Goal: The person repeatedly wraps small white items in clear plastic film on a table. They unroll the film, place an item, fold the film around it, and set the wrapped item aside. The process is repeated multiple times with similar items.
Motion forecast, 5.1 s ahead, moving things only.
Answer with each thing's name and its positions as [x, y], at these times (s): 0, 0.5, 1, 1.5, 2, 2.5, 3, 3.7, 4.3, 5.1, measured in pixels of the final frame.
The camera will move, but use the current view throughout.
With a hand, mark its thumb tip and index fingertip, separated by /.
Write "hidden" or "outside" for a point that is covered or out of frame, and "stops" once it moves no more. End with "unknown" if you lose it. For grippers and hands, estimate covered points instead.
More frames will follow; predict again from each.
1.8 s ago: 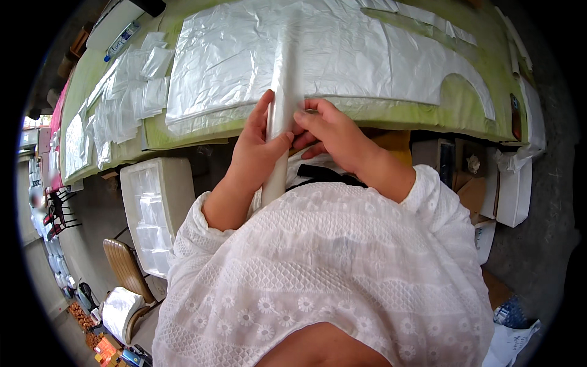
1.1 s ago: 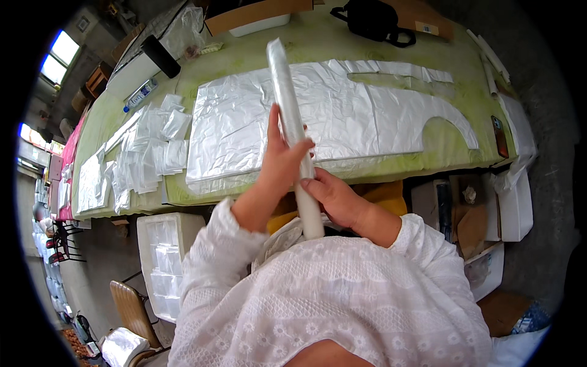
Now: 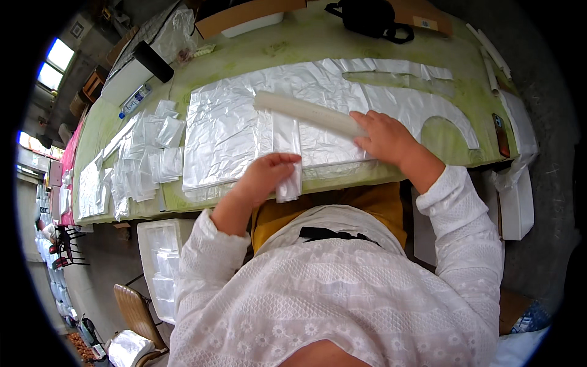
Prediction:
white roller tube: [316, 116] [337, 102] stops
thin clear plastic apron: [286, 147] [291, 154] [301, 170] [285, 128] [289, 149] [305, 176] [304, 160] [305, 154] [296, 203] [170, 161]
left hand: [290, 165]/[297, 159] [310, 206]/[316, 197] [285, 173]/[283, 139] [282, 149]/[269, 136] [308, 170]/[283, 135] [285, 191]/[304, 161] [290, 172]/[289, 168] [313, 174]/[308, 142] [306, 211]/[301, 191] [180, 164]/[184, 153]
right hand: [359, 140]/[354, 114] [320, 178]/[298, 164] [305, 157]/[303, 154] [302, 135]/[310, 128] [297, 142]/[304, 136] [328, 191]/[324, 176] [315, 168]/[322, 166] [312, 150]/[318, 141] [312, 201]/[303, 181] [327, 185]/[321, 175]

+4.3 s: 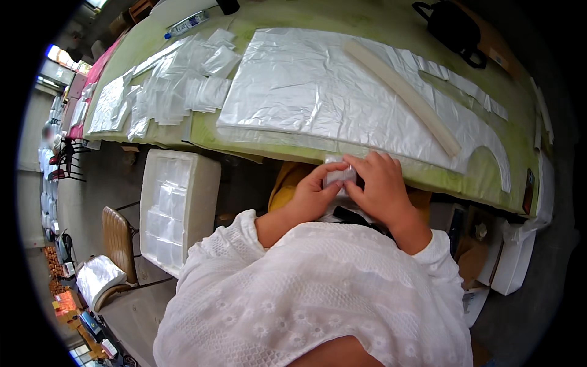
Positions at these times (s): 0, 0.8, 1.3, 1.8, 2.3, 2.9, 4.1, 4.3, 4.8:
white roller tube: [406, 95] [406, 95] [409, 104] [414, 113] [414, 113] [414, 113] [405, 113] [405, 118] [379, 112]
thin clear plastic apron: [338, 176] [210, 91] stops
thin clear plastic apron: [353, 99] [353, 99] [353, 99] [353, 99] [421, 151] [424, 112] [349, 96] [347, 96] [338, 90]
left hand: [338, 188]/[341, 166] [219, 98]/[226, 89] [214, 98]/[219, 86] [396, 147]/[415, 132] [442, 157]/[440, 148] [433, 115]/[431, 112] [387, 119]/[396, 94] [382, 123]/[387, 100] [382, 118]/[389, 103]
right hand: [352, 180]/[351, 157] [374, 169]/[372, 157] [406, 167]/[419, 141] [425, 161]/[432, 149] [424, 173]/[426, 166] [434, 141]/[444, 124] [392, 178]/[393, 155] [389, 186]/[395, 160] [383, 158]/[385, 141]

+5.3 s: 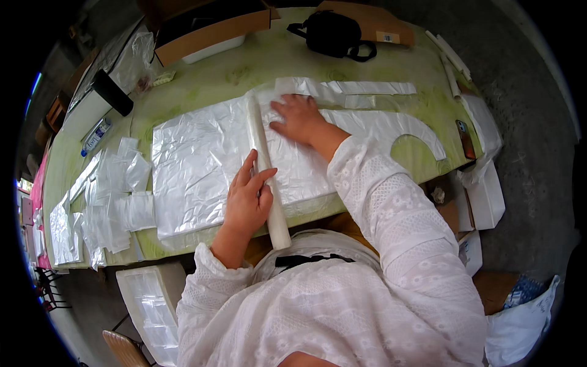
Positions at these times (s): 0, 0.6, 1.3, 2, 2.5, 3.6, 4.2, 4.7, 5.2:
white roller tube: [263, 165] [263, 165] [268, 166] [268, 166] [267, 166] [258, 171] [222, 177] [178, 183] [153, 181]
thin clear plastic apron: [234, 161] [233, 160] [235, 166] [232, 166] [231, 162] [213, 157] [212, 153] [177, 167] [153, 162]
left hand: [262, 188]/[272, 172] [265, 192]/[274, 175] [276, 191]/[278, 170] [277, 189]/[279, 168] [273, 191]/[277, 169] [241, 182]/[247, 170] [240, 189]/[246, 176] [191, 195]/[178, 167] [169, 181]/[145, 162]
right hand: [276, 124]/[278, 103] [352, 116]/[353, 95] [275, 158]/[266, 135] [271, 154]/[266, 122] [274, 128]/[281, 107] [242, 199]/[235, 186] [233, 242]/[225, 235] [286, 238]/[279, 235] [302, 233]/[295, 230]

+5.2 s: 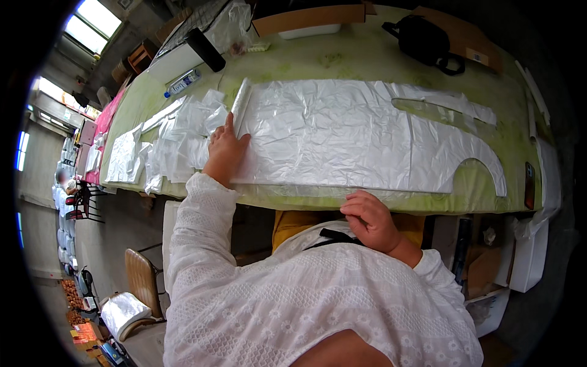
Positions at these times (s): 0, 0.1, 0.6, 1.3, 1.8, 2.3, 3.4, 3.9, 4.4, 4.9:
white roller tube: [230, 133] [229, 133] [318, 158] [354, 172] [366, 145] [387, 123] [388, 131] stops
thin clear plastic apron: [235, 117] [233, 118] [312, 129] [295, 99] [320, 157] [335, 165] [337, 180] [338, 182] [343, 155] [343, 163]
left hand: [246, 137]/[227, 115] [241, 136]/[224, 113] [315, 132]/[292, 111] [310, 101]/[301, 90] [331, 142]/[336, 139] [331, 197]/[338, 194] [331, 175]/[341, 158] [316, 184]/[334, 170] [335, 167]/[327, 168] [353, 182]/[346, 143]
right hand: [351, 217]/[346, 212] [351, 217]/[347, 212] [322, 215]/[327, 183] [398, 254]/[395, 226] [405, 197]/[410, 174] [414, 164]/[421, 142] [352, 200]/[340, 184] [342, 191]/[343, 188] [349, 152]/[354, 158] [350, 155]/[354, 152]

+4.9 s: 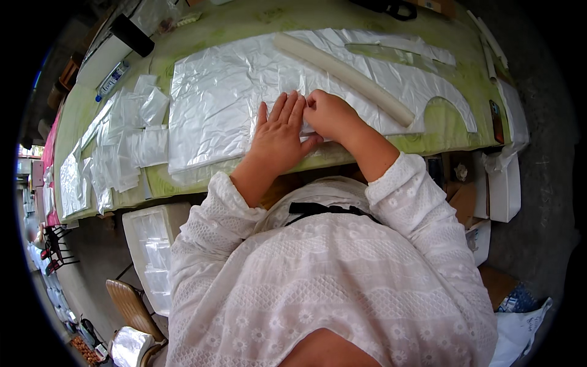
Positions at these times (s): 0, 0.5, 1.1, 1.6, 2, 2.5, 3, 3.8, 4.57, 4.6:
thin clear plastic apron: [301, 119] [307, 153] [301, 124] [307, 124] [302, 119] [299, 184] [171, 123] [151, 119] [151, 143] [151, 143]
left hand: [316, 138]/[301, 97] [294, 172]/[295, 136] [287, 135]/[282, 134] [307, 140]/[304, 108] [298, 179]/[291, 159] [292, 179]/[295, 168] [167, 124]/[138, 114] [159, 112]/[159, 104] [398, 125]/[404, 108] [400, 125]/[403, 109]
right hand: [307, 109]/[310, 105] [326, 165]/[321, 149] [309, 131]/[319, 131] [310, 126]/[317, 118] [309, 126]/[305, 104] [310, 173]/[302, 152] [314, 163]/[314, 156] [365, 129]/[364, 115] [387, 157]/[391, 146] [387, 159]/[390, 150]

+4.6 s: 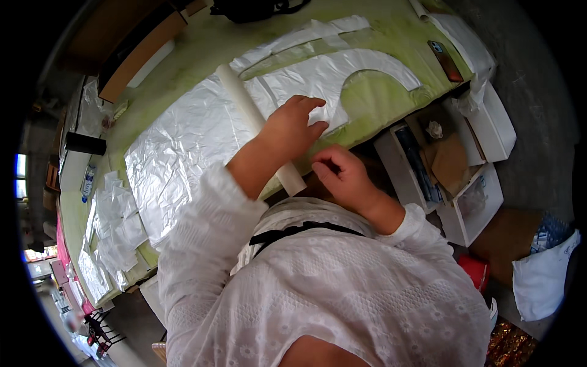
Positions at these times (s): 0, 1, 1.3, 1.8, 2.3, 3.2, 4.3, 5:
white roller tube: [258, 126] [258, 126] [258, 126] [258, 126] [258, 126] [258, 126] [258, 126] [219, 143]
thin clear plastic apron: [273, 99] [306, 117] [310, 87] [224, 131] [216, 149] [211, 158] [204, 149] [193, 154]
left hand: [319, 127]/[318, 109] [306, 103]/[307, 107] [308, 96]/[307, 100] [194, 132]/[191, 129] [220, 159]/[228, 142] [234, 192]/[244, 187] [228, 137]/[227, 120] [225, 130]/[214, 102]
right hand: [315, 169]/[314, 159] [332, 129]/[329, 120] [326, 84]/[320, 70] [324, 86]/[320, 67] [325, 84]/[323, 79] [329, 80]/[328, 76] [327, 83]/[326, 79] [250, 199]/[240, 188]

